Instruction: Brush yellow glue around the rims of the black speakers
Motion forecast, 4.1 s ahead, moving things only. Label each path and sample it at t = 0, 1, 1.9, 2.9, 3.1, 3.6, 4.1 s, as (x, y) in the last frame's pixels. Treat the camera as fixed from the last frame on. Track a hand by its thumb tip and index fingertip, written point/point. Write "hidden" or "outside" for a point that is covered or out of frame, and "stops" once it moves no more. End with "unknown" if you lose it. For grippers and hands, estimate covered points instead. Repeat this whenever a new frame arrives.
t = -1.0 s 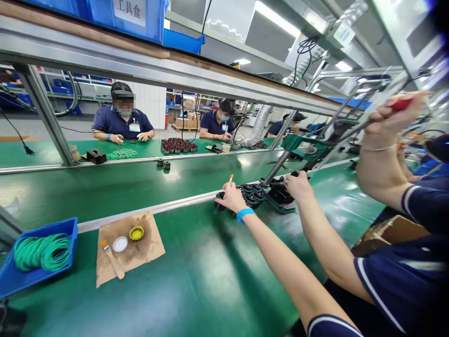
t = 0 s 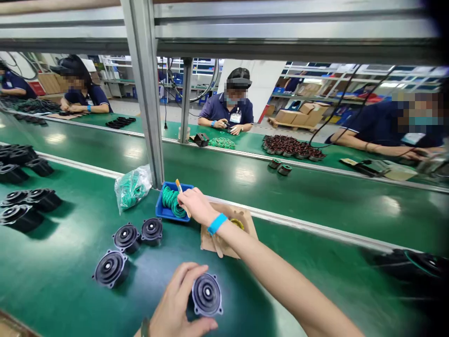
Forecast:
wooden brush with orange bristles: (183, 198) (226, 257) (245, 318) (289, 323) (272, 300) (262, 304) (265, 288)
green rubber ring: hidden (208, 288) (212, 294) (211, 291) (211, 292) (212, 293) (213, 301)
left hand: (209, 321)/(207, 269) (208, 322)/(196, 268) (203, 311)/(202, 299) (216, 316)/(206, 269) (216, 317)/(204, 270) (216, 318)/(203, 273) (215, 316)/(208, 279)
right hand: (180, 202)/(181, 204) (208, 265)/(215, 265) (224, 314)/(230, 322) (296, 299)/(263, 303) (272, 301)/(258, 299) (249, 300)/(250, 312) (250, 288)/(250, 301)

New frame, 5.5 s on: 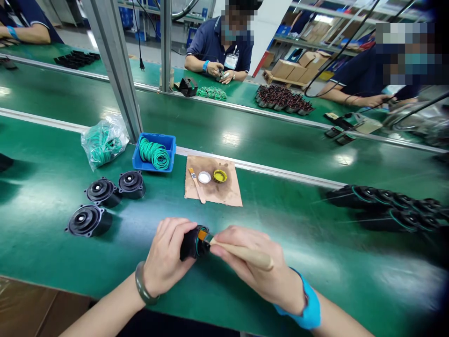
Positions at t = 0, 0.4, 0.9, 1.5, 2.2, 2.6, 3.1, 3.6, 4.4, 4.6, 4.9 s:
wooden brush with orange bristles: (235, 250) (221, 292) (260, 270) (258, 222) (245, 240) (231, 244) (230, 245) (232, 245) (229, 240) (258, 232) (343, 179)
round black speaker: (195, 242) (194, 240) (192, 241) (186, 238) (193, 243) (194, 249) (198, 249) (197, 253) (206, 243) (238, 243) (311, 198)
green rubber ring: (201, 242) (199, 239) (197, 241) (190, 238) (197, 243) (198, 250) (202, 245) (204, 252) (211, 245) (246, 246) (321, 196)
left hand: (190, 246)/(196, 228) (189, 244)/(192, 224) (191, 245)/(191, 226) (193, 250)/(183, 220) (197, 262)/(193, 228) (197, 261)/(193, 232) (207, 268)/(192, 232) (203, 264)/(195, 238) (214, 265)/(199, 249) unknown
right hand: (216, 247)/(214, 251) (209, 282)/(207, 283) (238, 265)/(228, 268) (246, 218)/(246, 231) (218, 265)/(234, 249) (202, 277)/(224, 255) (200, 284)/(222, 254) (202, 294)/(224, 255) (210, 265)/(222, 249) (243, 265)/(253, 241) (321, 210)/(331, 192)

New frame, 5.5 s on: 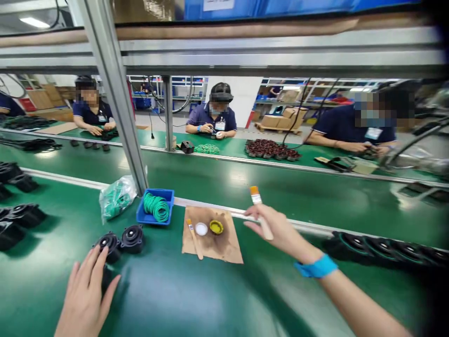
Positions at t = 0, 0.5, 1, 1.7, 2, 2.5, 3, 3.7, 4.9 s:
wooden brush with orange bristles: (261, 213) (159, 203) (159, 198) (196, 268) (202, 296) outside (246, 301) (221, 308) (213, 310)
round black speaker: hidden (98, 288) (167, 295) (177, 301) (177, 301) (178, 300) (180, 301) (180, 305) (183, 332)
green rubber ring: hidden hidden hidden (170, 298) (175, 300) (176, 299) (180, 300) (182, 303) (185, 334)
left hand: (116, 278)/(107, 249) (108, 289)/(88, 262) (165, 314)/(161, 266) (176, 324)/(167, 282) (173, 321)/(168, 296) (167, 324)/(172, 334) (182, 323)/(175, 281) (184, 322)/(176, 284) (178, 329)/(187, 302)
right hand: (249, 221)/(251, 217) (159, 206)/(158, 208) (160, 202)/(157, 203) (176, 287)/(193, 283) (181, 327)/(194, 310) outside (249, 300)/(220, 296) (210, 302)/(205, 317) (199, 324)/(189, 323)

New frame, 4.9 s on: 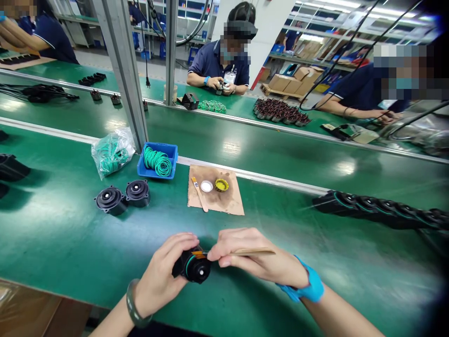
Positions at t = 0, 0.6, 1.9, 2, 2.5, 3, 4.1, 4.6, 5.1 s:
wooden brush with orange bristles: (234, 253) (236, 260) (268, 255) (233, 253) (271, 229) (344, 182) (174, 157) (202, 219) (206, 255)
round black speaker: (194, 266) (194, 262) (189, 257) (195, 260) (270, 245) (332, 194) (326, 193) hidden hidden
round black speaker: (111, 200) (111, 200) (111, 200) (111, 200) (111, 200) (111, 200) (176, 235) (181, 240) (181, 239)
green rubber ring: (197, 268) (200, 261) (192, 255) (197, 257) (258, 240) hidden hidden hidden hidden
left hand: (189, 264)/(199, 246) (182, 259)/(192, 242) (194, 273)/(187, 240) (200, 272)/(190, 243) (204, 272)/(194, 233) unknown
right hand: (220, 264)/(208, 263) (214, 258)/(213, 263) (247, 250)/(232, 253) (211, 275)/(217, 255) (254, 259)/(265, 235) (324, 197)/(332, 187) (167, 162)/(169, 166) (183, 239)/(197, 229) (197, 257)/(197, 268)

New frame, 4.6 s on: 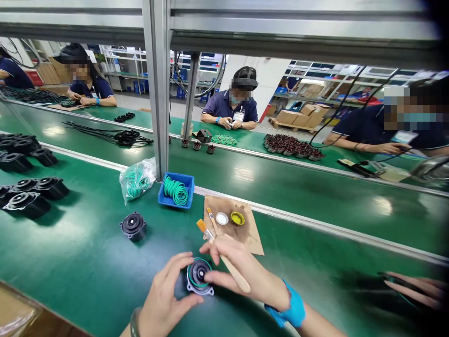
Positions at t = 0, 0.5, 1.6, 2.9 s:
wooden brush with orange bristles: (223, 256) (228, 298) (243, 272) (254, 291)
round black speaker: (200, 276) (200, 276) (199, 274) (206, 290)
green rubber ring: (199, 273) (201, 277) (202, 272) (213, 290)
left hand: (203, 296)/(194, 263) (191, 289)/(198, 287) (203, 292)/(194, 257) (198, 293)/(206, 271)
right hand: (205, 275)/(218, 266) (219, 299)/(219, 314) (239, 265)/(231, 282) (241, 288)/(236, 297)

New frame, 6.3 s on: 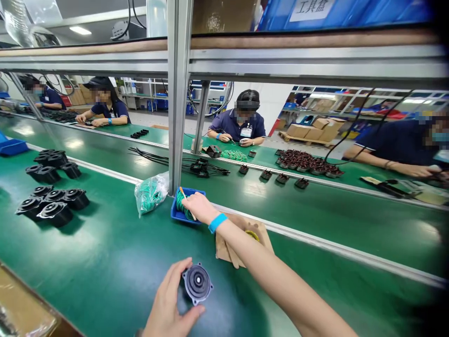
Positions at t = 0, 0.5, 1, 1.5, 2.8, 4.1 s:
wooden brush with orange bristles: (187, 204) (216, 248) (232, 290) (239, 331) (269, 230) (296, 236)
round black speaker: (197, 283) (200, 288) (202, 291) (207, 291) (216, 288) (216, 288)
green rubber ring: hidden (203, 279) (204, 288) (206, 294) (208, 289) (208, 289)
left hand: (194, 302)/(190, 263) (194, 305)/(188, 266) (201, 311)/(197, 283) (192, 312)/(202, 308) (209, 303)/(203, 271) (203, 301)/(204, 267)
right hand: (187, 207)/(186, 207) (207, 260)/(211, 257) (214, 319)/(215, 291) (224, 317)/(222, 329) (264, 224)/(259, 236) (291, 230)/(277, 236)

